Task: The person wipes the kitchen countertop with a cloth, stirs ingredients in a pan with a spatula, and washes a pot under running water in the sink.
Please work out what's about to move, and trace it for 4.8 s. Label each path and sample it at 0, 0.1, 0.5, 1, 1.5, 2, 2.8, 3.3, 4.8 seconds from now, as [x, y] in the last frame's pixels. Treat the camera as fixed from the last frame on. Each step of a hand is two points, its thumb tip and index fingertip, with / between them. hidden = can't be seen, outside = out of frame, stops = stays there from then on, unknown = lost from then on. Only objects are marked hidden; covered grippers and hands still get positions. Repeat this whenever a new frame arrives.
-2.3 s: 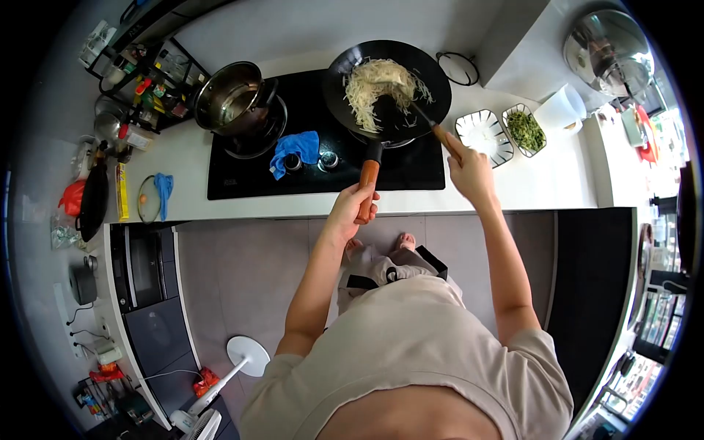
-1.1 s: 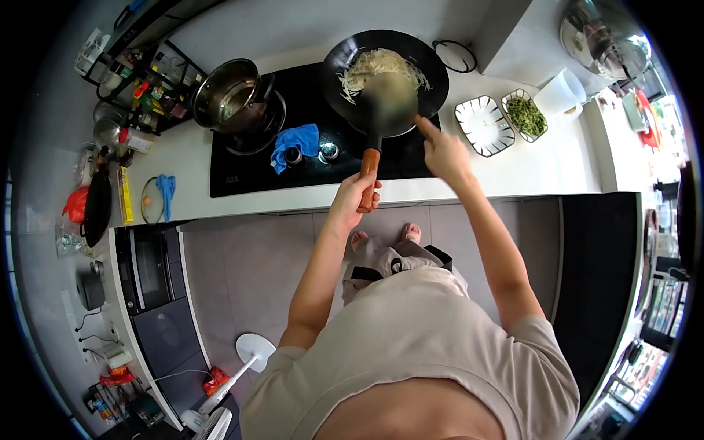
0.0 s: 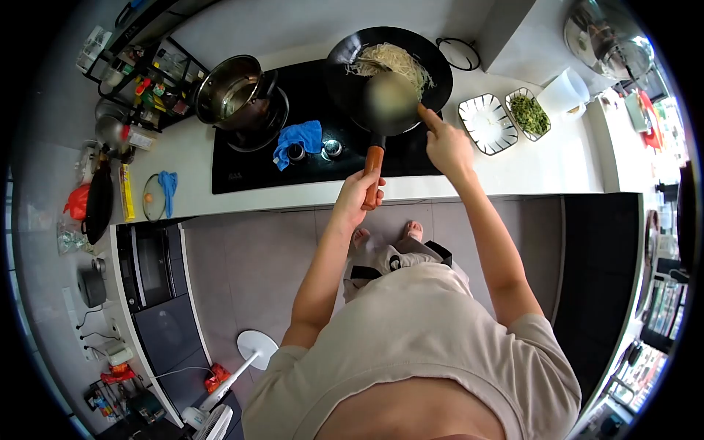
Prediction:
metal spatula with wooden handle: [414, 101] [403, 105] [419, 102] [404, 87] [430, 79] [426, 107] [435, 102] [418, 106] [416, 108]
right hand: [434, 135]/[428, 108] [432, 151]/[422, 127] [456, 142]/[447, 117] [429, 124]/[418, 95] [459, 121]/[448, 94] [460, 151]/[450, 125] [469, 136]/[459, 108] [450, 149]/[438, 124] [451, 147]/[432, 121]

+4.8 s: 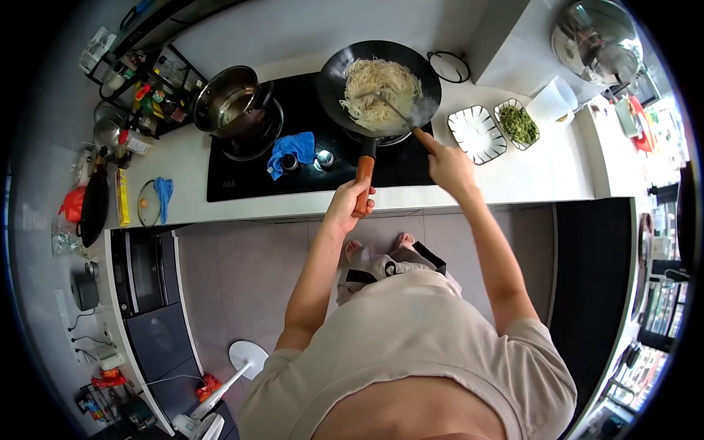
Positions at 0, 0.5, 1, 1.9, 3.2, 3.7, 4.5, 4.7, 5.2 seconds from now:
metal spatula with wooden handle: [405, 119] [430, 87] [426, 77] [438, 148] [407, 154] [412, 121] [408, 99] [396, 89] [407, 105]
right hand: [438, 156]/[420, 131] [477, 117]/[451, 94] [448, 92]/[445, 92] [485, 185]/[460, 153] [446, 194]/[441, 171] [448, 159]/[442, 138] [443, 128]/[434, 108] [420, 126]/[415, 103] [435, 142]/[424, 116]

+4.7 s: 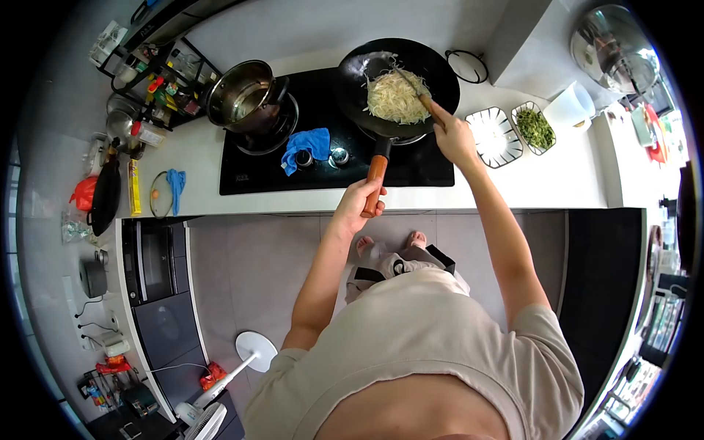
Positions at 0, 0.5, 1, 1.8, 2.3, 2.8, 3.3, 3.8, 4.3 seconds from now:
metal spatula with wooden handle: [414, 88] [425, 105] [449, 111] [421, 122] [425, 127] [425, 127] [425, 127] [425, 127] hidden
steel pot with black handles: [244, 97] [244, 97] [244, 97] [244, 97] [244, 97] [243, 96] [254, 101] [565, 354] [603, 376]
left hand: [377, 177]/[381, 184] [377, 178]/[383, 181] [377, 178]/[382, 181] [305, 173]/[302, 167] [239, 147]/[241, 150] [200, 92]/[205, 97] [169, 81]/[179, 76] [590, 302]/[586, 304] [621, 341]/[620, 342]
right hand: [438, 127]/[433, 104] [452, 145]/[442, 118] [462, 164]/[462, 137] [435, 172]/[443, 150] [281, 104]/[293, 102] [275, 89]/[277, 99] [347, 114]/[335, 135] [560, 399]/[551, 401] [593, 410]/[592, 410]

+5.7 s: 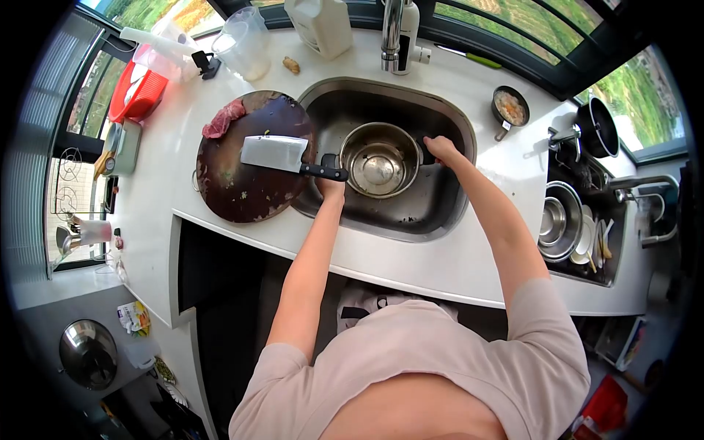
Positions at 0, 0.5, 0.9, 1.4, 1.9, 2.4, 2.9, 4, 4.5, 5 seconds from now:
curved chrome faucet spout: [392, 33] [392, 33] [392, 33] [391, 45] [389, 22] [395, 19] stops
left hand: [335, 164]/[335, 166] [376, 183]/[363, 170] [393, 155]/[387, 143] [392, 112]/[393, 112] [397, 108]/[394, 115] [380, 97]/[379, 95] [376, 116]/[387, 112] [390, 145]/[390, 150] [377, 135]/[376, 140] [394, 148]/[390, 137]
right hand: [425, 138]/[433, 152] [420, 42]/[418, 57] [422, 47]/[420, 46] [387, 72]/[379, 52] [379, 67]/[382, 55] [384, 80]/[376, 87] [382, 121]/[385, 116] [394, 130]/[388, 132] [407, 142]/[412, 140] [412, 120]/[413, 104]

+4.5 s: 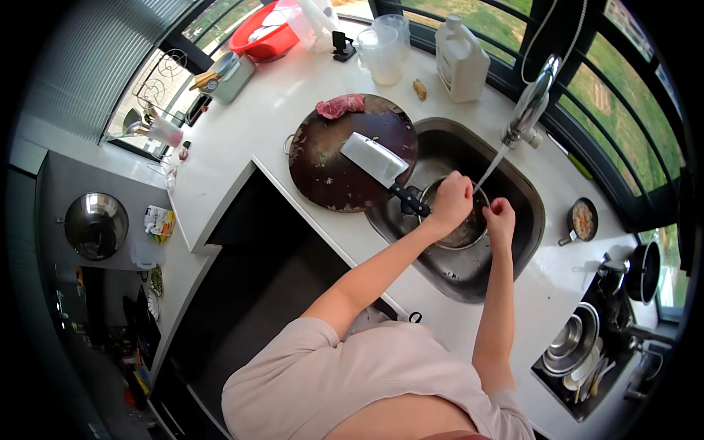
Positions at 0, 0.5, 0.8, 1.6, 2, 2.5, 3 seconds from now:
left hand: [468, 192]/[465, 196] [477, 211]/[477, 199] [464, 196]/[463, 181] [248, 43]/[249, 43] [254, 43]/[260, 39] [273, 40]/[265, 41] [271, 30]/[263, 37]
right hand: [488, 210]/[492, 210] [500, 192]/[507, 179] [507, 191]/[513, 178] [342, 108]/[348, 91] [326, 112]/[335, 88] [319, 99]/[340, 81] [322, 100]/[339, 85]

